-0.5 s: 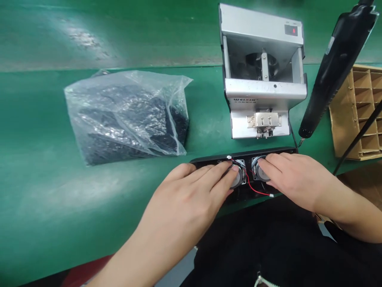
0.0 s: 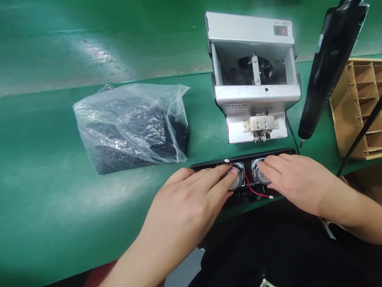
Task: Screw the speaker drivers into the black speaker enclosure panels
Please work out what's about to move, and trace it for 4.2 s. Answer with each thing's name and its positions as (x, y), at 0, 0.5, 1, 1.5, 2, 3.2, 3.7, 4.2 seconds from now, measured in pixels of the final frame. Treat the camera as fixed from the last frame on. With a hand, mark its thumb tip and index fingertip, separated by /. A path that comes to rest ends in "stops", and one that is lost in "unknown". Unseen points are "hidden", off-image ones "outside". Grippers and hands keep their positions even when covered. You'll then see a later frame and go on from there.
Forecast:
left hand: (231, 184)/(236, 174) (226, 184)/(235, 174) (229, 184)/(238, 175) (231, 185)/(238, 175) (230, 184)/(241, 174) (230, 183)/(237, 173) (254, 190)/(256, 177) (258, 175)/(265, 162)
right hand: (271, 178)/(259, 167) (272, 176)/(259, 165) (275, 177)/(262, 168) (273, 179)/(261, 167) (274, 177)/(260, 167) (272, 175)/(261, 167) (339, 123)/(373, 81) unknown

